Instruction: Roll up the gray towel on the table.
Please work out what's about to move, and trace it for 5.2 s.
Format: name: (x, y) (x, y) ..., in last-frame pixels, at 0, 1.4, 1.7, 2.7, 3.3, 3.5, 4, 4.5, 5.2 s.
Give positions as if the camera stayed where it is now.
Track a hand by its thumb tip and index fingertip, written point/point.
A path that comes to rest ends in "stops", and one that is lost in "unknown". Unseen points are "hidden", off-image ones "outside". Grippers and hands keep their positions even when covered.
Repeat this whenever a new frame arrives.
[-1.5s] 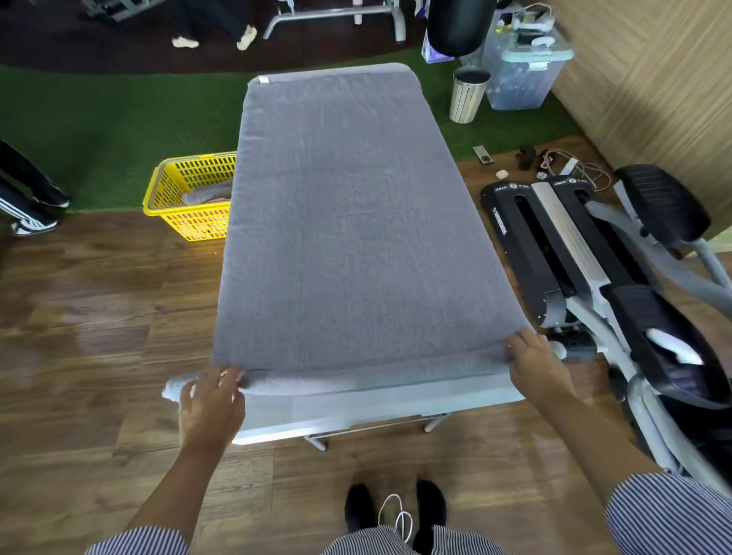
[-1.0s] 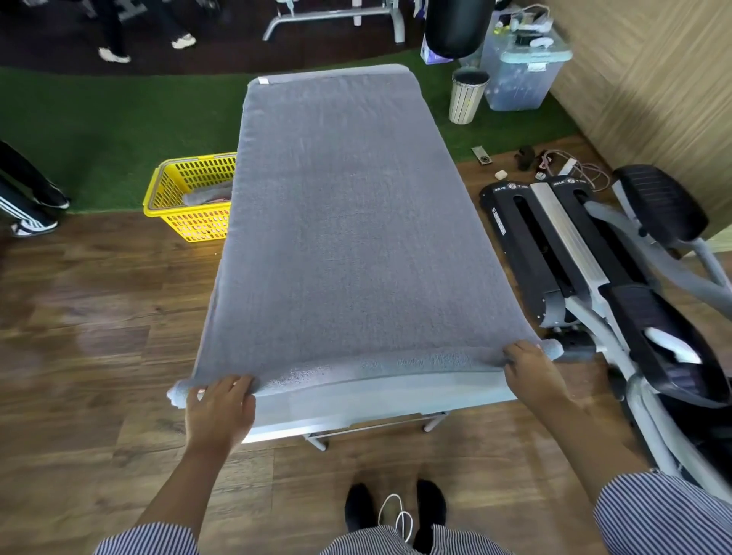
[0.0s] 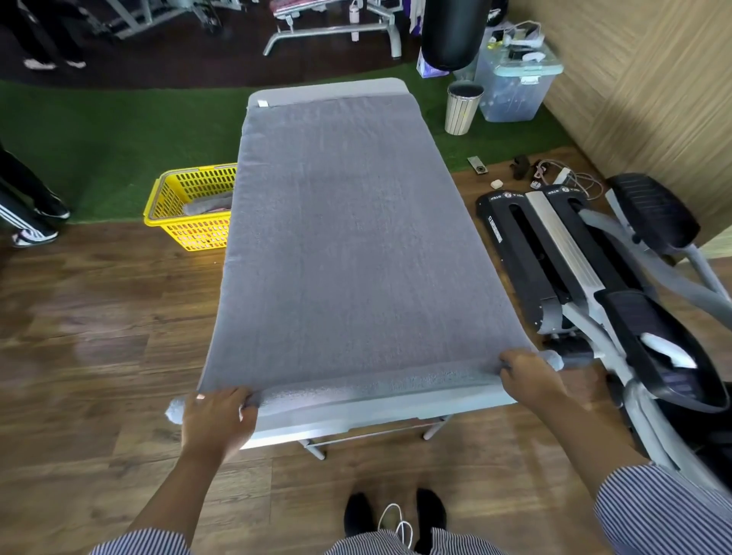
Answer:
left hand: (250, 407)/(247, 420) (232, 417)/(238, 398) (228, 416)/(232, 412) (234, 405)/(236, 401) (252, 417)/(257, 394) (249, 408)/(257, 401) (264, 396)/(267, 391) (260, 399)/(262, 398) (270, 406)/(277, 399)
right hand: (510, 373)/(506, 377) (521, 378)/(501, 359) (518, 377)/(498, 364) (512, 376)/(503, 373) (502, 374)/(491, 348) (505, 367)/(496, 354) (500, 366)/(490, 348) (515, 365)/(494, 353) (501, 367)/(493, 354)

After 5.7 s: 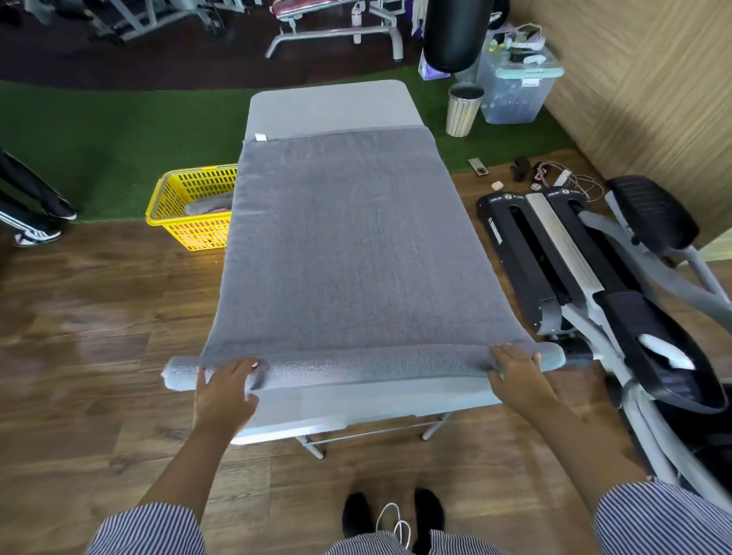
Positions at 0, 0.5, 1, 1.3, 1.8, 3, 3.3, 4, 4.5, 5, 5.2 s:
gray towel: (355, 261) (353, 274) (355, 272) (354, 276) (353, 267) (353, 289) (352, 280) (344, 291) (354, 288) (353, 292) (354, 286)
left hand: (246, 406)/(252, 375) (233, 399)/(236, 385) (247, 413)/(247, 391) (244, 397)/(242, 392) (250, 407)/(259, 381) (261, 400)/(257, 395) (260, 408)/(255, 379) (219, 417)/(223, 399) (240, 401)/(242, 385) (245, 397)/(246, 383) (259, 401)/(258, 378)
right hand: (498, 373)/(493, 345) (511, 366)/(495, 355) (510, 378)/(490, 355) (507, 371)/(495, 363) (506, 369)/(487, 339) (500, 366)/(495, 354) (499, 366)/(493, 337) (480, 366)/(472, 356) (496, 368)/(486, 352) (502, 363)/(493, 354) (495, 369)/(486, 339)

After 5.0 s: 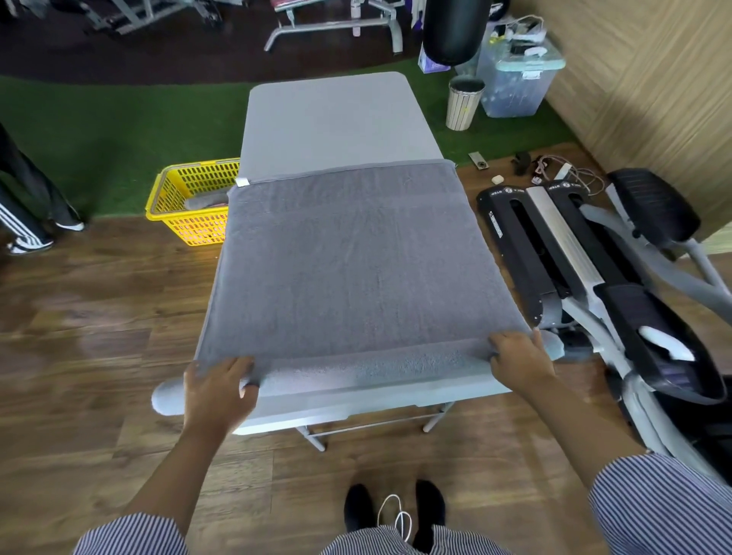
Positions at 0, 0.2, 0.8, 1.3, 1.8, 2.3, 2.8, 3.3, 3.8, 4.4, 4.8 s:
gray towel: (355, 284) (355, 277) (356, 279) (357, 280) (356, 277) (357, 286) (358, 285) (358, 291) (360, 294) (360, 300) (361, 315)
left hand: (248, 387)/(248, 374) (261, 392)/(260, 369) (265, 376)/(261, 356) (271, 382)/(272, 373) (279, 391)/(276, 358) (272, 366)/(267, 354) (280, 383)/(281, 355) (276, 366)/(275, 354) (280, 380)/(279, 363) (278, 384)/(277, 352) (272, 379)/(271, 369)
right hand: (503, 354)/(494, 345) (496, 359)/(487, 330) (498, 342)/(489, 322) (492, 348)/(484, 333) (487, 354)/(482, 319) (492, 335)/(488, 328) (492, 352)/(484, 320) (497, 340)/(488, 318) (495, 358)/(487, 337) (494, 355)/(487, 321) (501, 350)/(494, 342)

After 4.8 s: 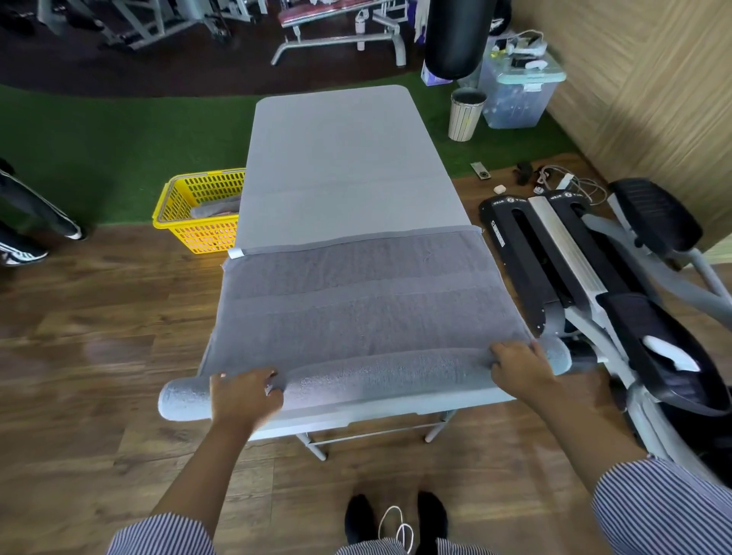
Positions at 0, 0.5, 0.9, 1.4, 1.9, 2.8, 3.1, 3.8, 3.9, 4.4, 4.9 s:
gray towel: (361, 322) (363, 315) (362, 319) (366, 324) (363, 335) (364, 339) (365, 357) (366, 352) (364, 358) (363, 347) (361, 340)
left hand: (273, 384)/(273, 374) (283, 390)/(277, 368) (273, 375)/(264, 354) (268, 401)/(267, 383) (271, 417)/(265, 376) (275, 406)/(272, 374) (272, 399)/(268, 391) (264, 426)/(263, 393) (260, 409)/(258, 385) (273, 408)/(261, 371) (262, 381)/(254, 360)
right hand: (501, 358)/(494, 350) (501, 367)/(493, 339) (504, 343)/(499, 330) (514, 370)/(504, 357) (508, 369)/(495, 332) (504, 371)/(492, 339) (507, 366)/(501, 358) (500, 362)/(487, 338) (498, 357)/(488, 340) (487, 355)/(480, 317) (490, 338)/(478, 316)

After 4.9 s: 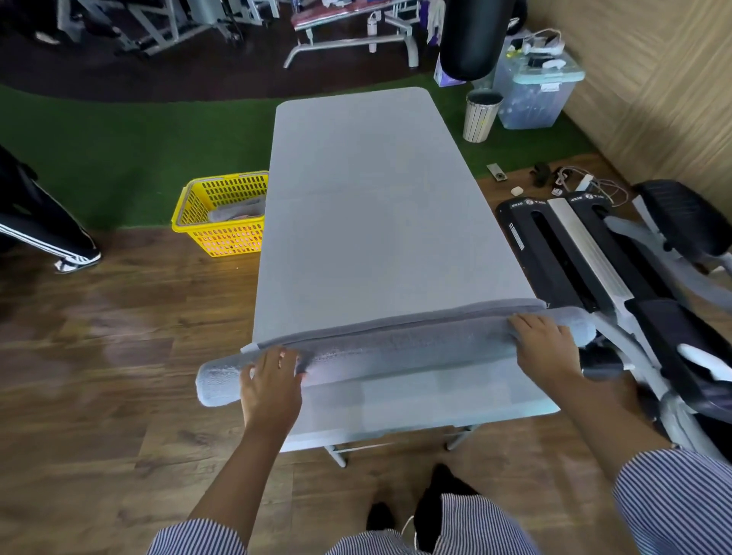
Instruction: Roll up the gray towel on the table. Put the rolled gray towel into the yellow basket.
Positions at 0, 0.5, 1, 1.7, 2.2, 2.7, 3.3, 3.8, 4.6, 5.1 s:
gray towel: (396, 349) (398, 325) (386, 327) (367, 312) (355, 312) (367, 302) (374, 308) (374, 305) (58, 429) (36, 340)
left hand: (296, 390)/(289, 369) (301, 354)/(297, 339) (261, 346)/(286, 325) (308, 286)/(314, 267) (317, 291)/(348, 259) (336, 337)/(338, 275) (335, 355)/(335, 281) (336, 344)/(334, 283) (5, 499)/outside outside
right hand: (530, 347)/(516, 325) (504, 301)/(491, 291) (491, 297)/(475, 297) (391, 264)/(400, 269) (353, 276)/(352, 270) (405, 330)/(387, 262) (428, 318)/(391, 263) (417, 313)/(389, 264) (123, 413)/(71, 365) (87, 327)/(51, 288)

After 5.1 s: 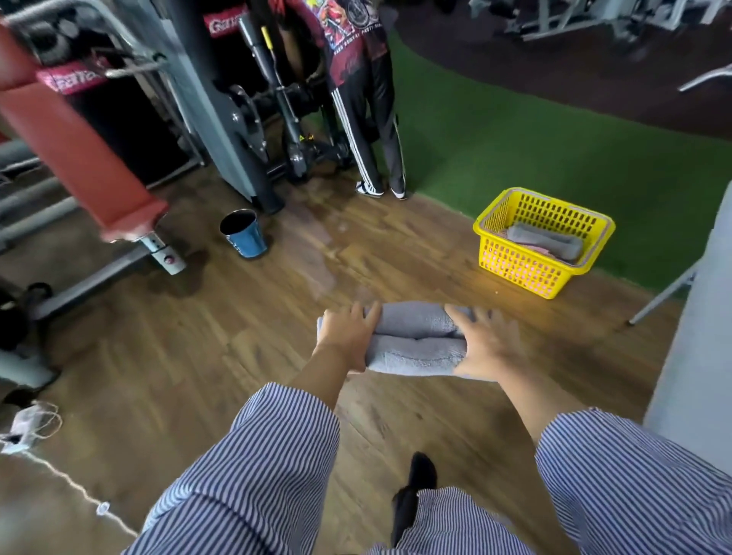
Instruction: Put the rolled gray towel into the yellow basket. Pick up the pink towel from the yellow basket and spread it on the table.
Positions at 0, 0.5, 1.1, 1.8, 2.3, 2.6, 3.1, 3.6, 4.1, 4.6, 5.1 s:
gray towel: (412, 340) (462, 231) (527, 183) (542, 220) (549, 215) (543, 231) (544, 231) (542, 231) (543, 229) (543, 229) hidden
pink towel: (531, 249) (531, 249) (531, 249) (531, 249) (531, 249) (531, 249) (531, 249) (531, 249) (523, 251) (538, 221) (555, 200)
left hand: (364, 350)/(377, 294) (420, 243)/(439, 203) (491, 191)/(517, 163) (518, 223)/(535, 200) (523, 220)/(539, 199) (523, 238)/(531, 220) (522, 234)/(528, 222) (517, 237)/(531, 217) (524, 240)/(536, 227) (550, 205)/(545, 205) (526, 178)/(530, 174)
right hand: (454, 359)/(448, 298) (490, 259)/(498, 212) (545, 210)/(567, 174) (550, 241)/(569, 216) (559, 230)/(577, 210) (552, 249)/(568, 231) (561, 243)/(569, 235) (551, 250)/(567, 233) (533, 252)/(534, 251) (578, 196)/(579, 191) (635, 166)/(638, 158)

